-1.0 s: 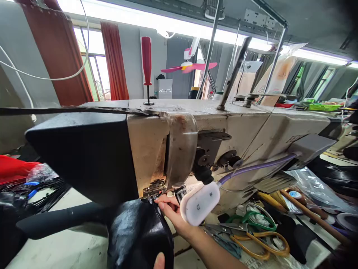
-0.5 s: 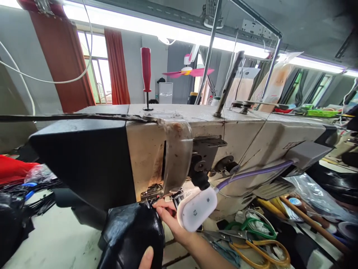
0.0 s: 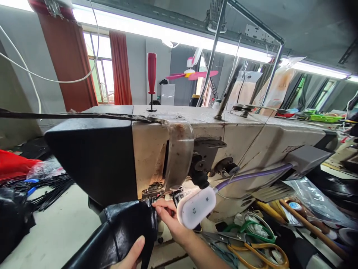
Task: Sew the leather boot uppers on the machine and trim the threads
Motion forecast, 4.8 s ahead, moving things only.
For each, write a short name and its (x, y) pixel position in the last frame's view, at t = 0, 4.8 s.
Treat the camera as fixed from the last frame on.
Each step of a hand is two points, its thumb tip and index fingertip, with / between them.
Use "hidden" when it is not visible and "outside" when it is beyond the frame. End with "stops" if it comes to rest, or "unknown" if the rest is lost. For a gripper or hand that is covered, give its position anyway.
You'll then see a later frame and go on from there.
left hand: (140, 230)/(135, 216) (34, 217)/(21, 229)

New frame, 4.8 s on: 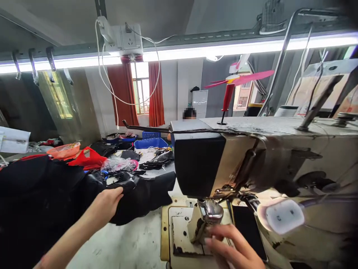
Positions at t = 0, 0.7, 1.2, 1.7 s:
black leather boot upper: (137, 196) outside (199, 246) (208, 234)
left hand: (123, 197)/(120, 202) (169, 236)/(189, 226) (202, 214)/(198, 212) (207, 212)/(202, 215)

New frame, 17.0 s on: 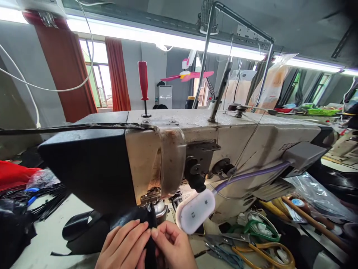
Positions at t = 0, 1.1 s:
left hand: (139, 243)/(151, 229) (138, 234)/(149, 218)
right hand: (154, 226)/(157, 239) (168, 225)/(156, 215)

